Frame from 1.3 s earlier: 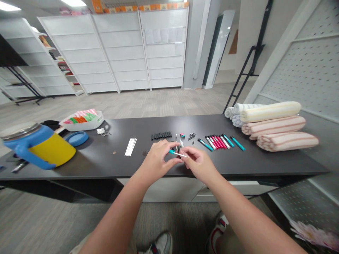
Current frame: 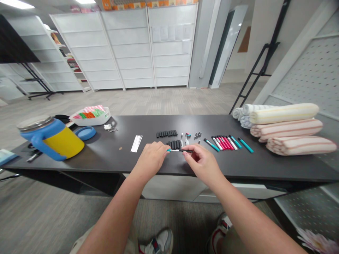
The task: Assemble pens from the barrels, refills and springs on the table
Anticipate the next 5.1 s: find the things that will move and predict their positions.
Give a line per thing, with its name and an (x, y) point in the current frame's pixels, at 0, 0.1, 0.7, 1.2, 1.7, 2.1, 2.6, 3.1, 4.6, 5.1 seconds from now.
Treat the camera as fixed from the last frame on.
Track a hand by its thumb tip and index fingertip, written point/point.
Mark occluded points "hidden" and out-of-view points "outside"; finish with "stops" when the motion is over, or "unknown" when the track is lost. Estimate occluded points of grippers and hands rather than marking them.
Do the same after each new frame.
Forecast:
teal pen barrel with white refill: (168, 150) (171, 152) (174, 156) (174, 154) (173, 154) (173, 154) (173, 154) (174, 154) (141, 143) (138, 141)
black pen grip section: (184, 150) (180, 152) (179, 156) (178, 154) (178, 153) (178, 154) (178, 153) (178, 154) (173, 157) hidden
left hand: (168, 153)/(170, 151) (170, 154)/(171, 152) (173, 158)/(176, 156) (173, 157)/(175, 154) (172, 156)/(175, 153) (172, 156)/(175, 154) (173, 156)/(176, 154) (173, 157)/(176, 154) (141, 136)/(144, 133) (140, 139)/(142, 138)
right hand: (185, 154)/(182, 151) (183, 155)/(180, 153) (179, 157)/(177, 159) (181, 156)/(180, 158) (180, 155)/(180, 156) (180, 156)/(179, 158) (180, 155)/(178, 156) (181, 155)/(179, 156) (168, 158)/(167, 156) (159, 154)/(158, 148)

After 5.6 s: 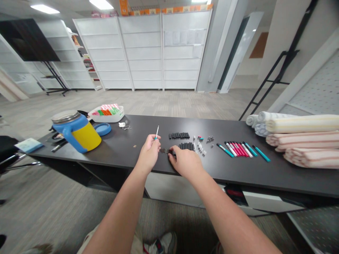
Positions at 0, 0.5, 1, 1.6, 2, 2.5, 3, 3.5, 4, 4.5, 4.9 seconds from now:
teal pen barrel with white refill: (155, 141) (155, 140) (154, 140) (157, 140) (158, 140) (160, 141) (173, 151) (180, 155) (180, 156) (179, 154) (178, 152)
black pen grip section: hidden hidden (178, 159) (181, 161) (182, 160) (184, 160) (198, 154) (205, 155) (206, 156) (202, 153) (199, 150)
left hand: (159, 140)/(160, 139) (159, 139)/(159, 139) (158, 139)/(159, 138) (161, 141)/(162, 139) (162, 141)/(163, 140) (163, 142)/(165, 141) (176, 151)/(177, 154) (181, 157)/(181, 159) (181, 157)/(181, 160) (182, 155)/(182, 158) (181, 154)/(182, 154)
right hand: (171, 154)/(172, 151) (171, 154)/(173, 152) (175, 159)/(175, 156) (177, 161)/(179, 156) (178, 160)/(180, 158) (179, 160)/(180, 162) (188, 154)/(188, 156) (196, 154)/(195, 155) (194, 155)/(193, 157) unknown

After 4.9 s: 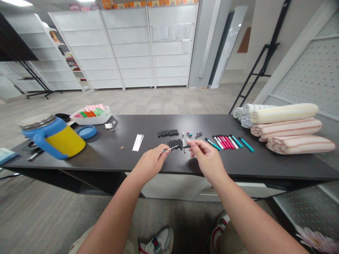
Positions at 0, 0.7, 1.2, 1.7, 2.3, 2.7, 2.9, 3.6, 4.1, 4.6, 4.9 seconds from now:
teal pen barrel with white refill: (165, 151) (165, 151) (169, 155) (171, 156) stops
black pen grip section: (186, 147) (181, 147) (175, 153) (175, 155) stops
left hand: (168, 152)/(169, 153) (169, 152)/(171, 154) (171, 158)/(174, 155) (170, 159)/(174, 157) (171, 159)/(174, 156) (171, 159)/(173, 156) (171, 159)/(174, 153) (172, 160)/(174, 154) (172, 159)/(172, 157) stops
right hand: (191, 143)/(187, 143) (186, 148)/(185, 146) (179, 156)/(177, 154) (178, 157)/(176, 157) (177, 156)/(179, 161) (177, 155)/(179, 161) (177, 155)/(178, 160) (177, 156)/(178, 161) (177, 156)/(178, 161) (177, 156)/(178, 162) (176, 156)/(180, 163)

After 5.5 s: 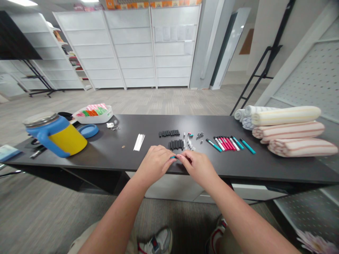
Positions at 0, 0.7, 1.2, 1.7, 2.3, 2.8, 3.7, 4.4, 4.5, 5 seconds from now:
teal pen barrel with white refill: (173, 157) (172, 158) (173, 155) (183, 160) (185, 163) (185, 162) (180, 154) (173, 148) (171, 146) (168, 148)
black pen grip section: (177, 157) (178, 158) (180, 153) (191, 153) (194, 148) (194, 148) (187, 150) (177, 139) (173, 137) (171, 134)
black pen cap: (160, 135) (160, 135) (160, 135) (160, 135) (160, 135) (154, 134) hidden (183, 148) (188, 145) (196, 142)
left hand: (175, 160)/(175, 159) (175, 161)/(173, 159) (175, 158)/(176, 157) (184, 161)/(182, 159) (163, 141)/(163, 139) (158, 138)/(156, 140) (180, 158)/(182, 156) (175, 151)/(176, 152) (173, 148)/(174, 149) (170, 144)/(174, 145)
right hand: (178, 156)/(180, 162) (178, 157)/(180, 161) (179, 157)/(178, 153) (186, 154)/(186, 157) (191, 149)/(190, 154) (190, 150)/(191, 154) (184, 152)/(183, 151) (185, 149)/(186, 148) (191, 146)/(192, 146) (198, 144)/(194, 137)

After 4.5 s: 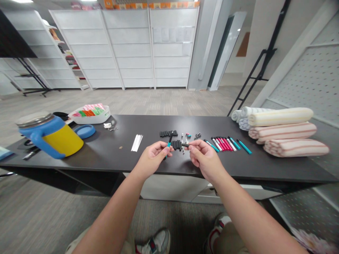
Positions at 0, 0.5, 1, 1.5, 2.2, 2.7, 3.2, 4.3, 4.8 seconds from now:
teal pen barrel with white refill: (168, 147) (166, 148) (169, 146) (171, 147) (173, 150) (174, 151) (154, 141) (169, 152) (169, 151)
black pen grip section: (171, 138) (168, 135) (174, 138) (178, 141) (181, 147) (182, 148) (156, 127) (180, 147) (180, 147)
black pen cap: (185, 145) (194, 142) (192, 144) (193, 144) (192, 144) (193, 145) (214, 143) (194, 146) (194, 145)
left hand: (171, 148)/(172, 149) (167, 145)/(171, 146) (170, 147)/(171, 148) (171, 148)/(172, 150) (173, 150)/(174, 152) (174, 151)/(174, 154) (155, 137)/(160, 139) (175, 152)/(176, 149) (174, 152)/(168, 151)
right hand: (189, 147)/(189, 146) (196, 145)/(191, 138) (195, 145)/(193, 142) (194, 143)/(191, 139) (194, 144)/(193, 144) (196, 142)/(194, 144) (218, 134)/(212, 141) (195, 142)/(199, 142) (196, 142)/(200, 142)

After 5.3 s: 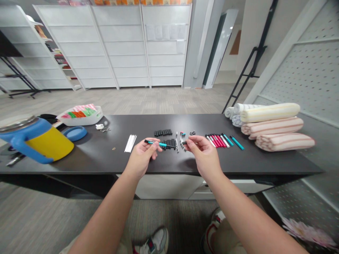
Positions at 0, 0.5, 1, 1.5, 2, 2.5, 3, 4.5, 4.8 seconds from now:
teal pen barrel with white refill: (158, 144) (152, 142) (151, 141) (150, 141) (150, 141) (151, 141) (151, 141) (157, 146) (159, 146)
black pen grip section: (171, 147) (165, 148) (164, 146) (162, 145) (162, 145) (164, 147) (164, 146) (170, 150) (171, 150)
black pen cap: (185, 143) (178, 146) (174, 150) (174, 149) (175, 149) (173, 150) stops
left hand: (158, 143)/(159, 142) (152, 138)/(153, 141) (151, 137)/(153, 140) (150, 137)/(151, 139) (150, 137)/(151, 139) (152, 138)/(153, 140) (151, 138)/(153, 140) (159, 145)/(160, 144) (160, 146)/(161, 145)
right hand: (188, 141)/(190, 139) (181, 148)/(182, 148) (176, 154)/(177, 151) (177, 153)/(179, 151) (178, 153)/(180, 151) (175, 155)/(178, 152) stops

